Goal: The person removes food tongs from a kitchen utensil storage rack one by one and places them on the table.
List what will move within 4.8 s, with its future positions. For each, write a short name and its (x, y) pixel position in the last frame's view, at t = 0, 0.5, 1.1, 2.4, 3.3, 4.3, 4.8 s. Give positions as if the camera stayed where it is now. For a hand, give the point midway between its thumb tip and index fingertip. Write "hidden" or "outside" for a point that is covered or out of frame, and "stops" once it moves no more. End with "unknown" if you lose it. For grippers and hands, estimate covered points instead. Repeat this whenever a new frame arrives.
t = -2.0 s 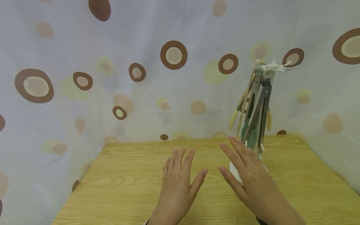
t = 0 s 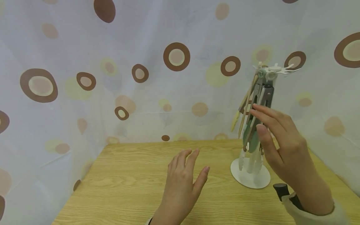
left hand: (207, 158) (207, 159) (208, 158) (223, 153) (248, 126) (257, 121) (258, 126)
right hand: (256, 121) (273, 98) (283, 75) (283, 68) stops

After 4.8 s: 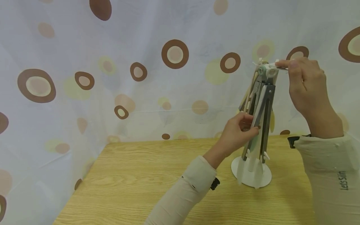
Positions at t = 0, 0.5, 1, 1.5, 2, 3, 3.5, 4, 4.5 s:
steel tongs with white tips: (260, 124) (262, 126) (262, 127) (262, 125) (260, 121) (227, 125) (209, 124) (185, 126) (164, 128)
left hand: (259, 125) (265, 118) (266, 119) (265, 117) (261, 117) (230, 112) (212, 112) (189, 113) (168, 114)

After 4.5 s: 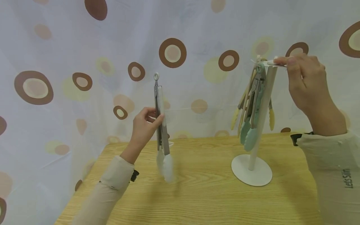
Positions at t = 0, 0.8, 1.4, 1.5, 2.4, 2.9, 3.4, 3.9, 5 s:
steel tongs with white tips: (163, 128) (145, 139) (139, 149) (139, 150) (134, 166) (134, 171) (135, 174) (135, 176) (137, 175)
left hand: (167, 114) (151, 125) (147, 134) (146, 136) (143, 150) (144, 153) (146, 156) (148, 158) (149, 160)

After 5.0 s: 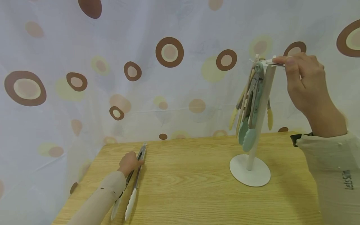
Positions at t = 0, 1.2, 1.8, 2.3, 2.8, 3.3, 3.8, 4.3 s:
left hand: (146, 161) (144, 159) (158, 132) (187, 123) (216, 117) (242, 112) (253, 114) (253, 114)

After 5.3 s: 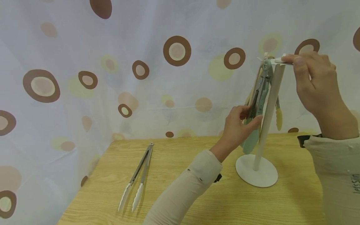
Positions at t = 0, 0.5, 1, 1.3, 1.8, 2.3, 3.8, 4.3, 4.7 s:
steel tongs with green tips: (256, 109) (254, 106) (249, 106) (238, 106) (222, 113) (211, 120) (181, 138) (171, 147) (165, 155)
left hand: (257, 113) (256, 111) (251, 110) (241, 110) (226, 115) (215, 122) (187, 137) (178, 144) (172, 152)

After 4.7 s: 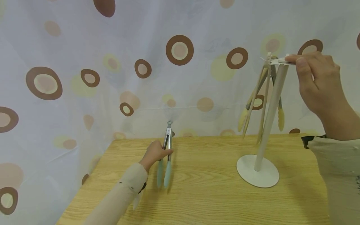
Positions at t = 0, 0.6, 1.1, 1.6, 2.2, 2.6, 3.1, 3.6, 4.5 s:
steel tongs with green tips: (167, 154) (162, 162) (161, 168) (160, 171) stops
left hand: (173, 151) (170, 159) (170, 163) (170, 166) (169, 167) (170, 168) (169, 167) (169, 158) (213, 128)

